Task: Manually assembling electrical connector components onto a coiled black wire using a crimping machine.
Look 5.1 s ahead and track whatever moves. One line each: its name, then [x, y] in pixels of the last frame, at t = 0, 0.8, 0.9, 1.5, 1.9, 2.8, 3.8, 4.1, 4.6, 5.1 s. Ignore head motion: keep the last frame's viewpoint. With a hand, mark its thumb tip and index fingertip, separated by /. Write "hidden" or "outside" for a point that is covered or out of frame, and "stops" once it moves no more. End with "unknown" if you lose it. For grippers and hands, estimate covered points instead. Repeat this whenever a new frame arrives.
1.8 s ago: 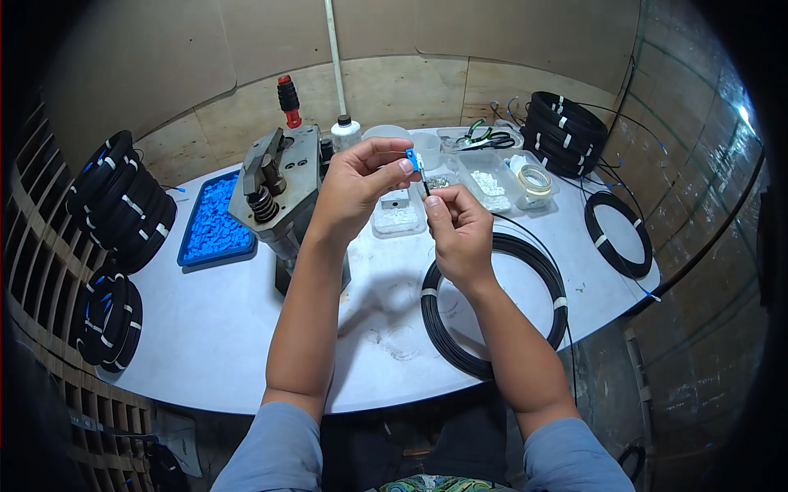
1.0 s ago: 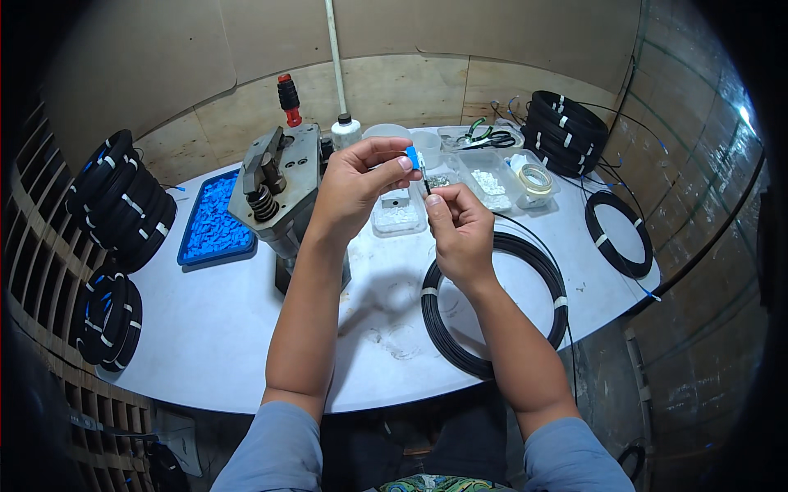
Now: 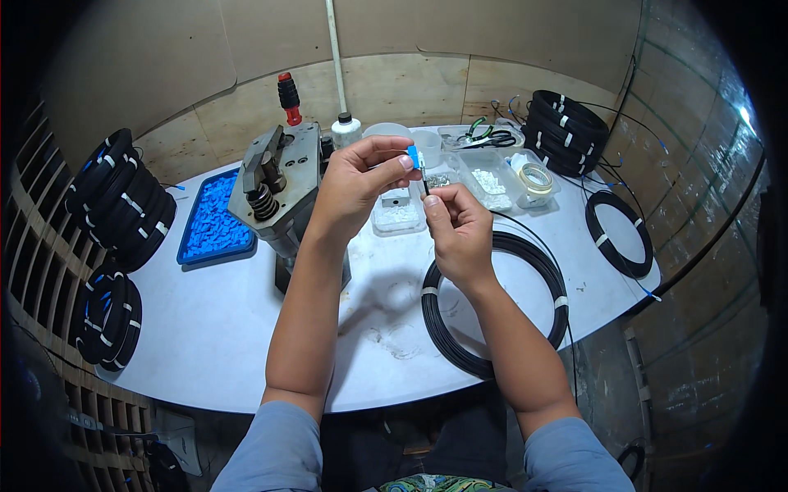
blue connector housing: [414, 156] [413, 158] [411, 159] [411, 159] [402, 148] [409, 152] [420, 163] [422, 171] [420, 165] [428, 173]
left hand: [408, 159]/[411, 143] [407, 161]/[413, 144] [406, 162]/[411, 142] [406, 159]/[415, 144] [395, 150]/[405, 139] [404, 154]/[411, 135] [417, 171]/[423, 149] [417, 174]/[424, 160] [410, 159]/[422, 151] [417, 167]/[433, 174]

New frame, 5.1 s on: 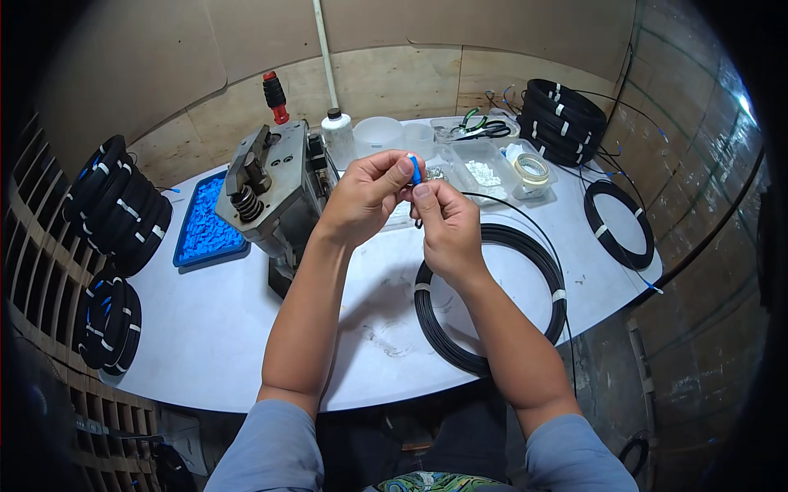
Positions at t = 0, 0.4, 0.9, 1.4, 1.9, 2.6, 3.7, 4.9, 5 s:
blue connector housing: [414, 167] [419, 166] [393, 148] [395, 149] [393, 147] [396, 147] [405, 151] stops
left hand: [402, 161]/[420, 168] [408, 160]/[427, 164] [377, 145]/[402, 142] [383, 149]/[404, 142] [385, 150]/[404, 143] [384, 150]/[405, 145] [394, 157]/[406, 151] [394, 160]/[414, 151] [388, 159]/[408, 149]
right hand: [416, 187]/[406, 203] [418, 185]/[410, 202] [402, 197]/[398, 195] [403, 196]/[398, 198] [402, 198]/[396, 198] [402, 197]/[397, 197] stops

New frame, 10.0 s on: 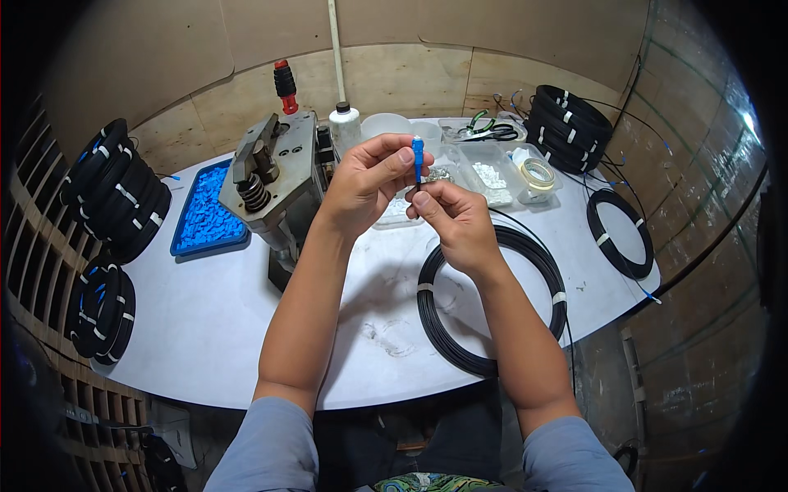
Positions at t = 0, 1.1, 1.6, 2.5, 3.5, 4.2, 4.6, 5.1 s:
small clear plastic cap: hidden hidden hidden hidden hidden [399, 171] [409, 141] [396, 129]
left hand: [401, 155]/[414, 141] [403, 152]/[414, 139] [417, 173]/[420, 175] [409, 222]/[392, 221] [407, 221]/[394, 220] [399, 175]/[394, 166] [398, 140]/[398, 131] [383, 129]/[393, 124]

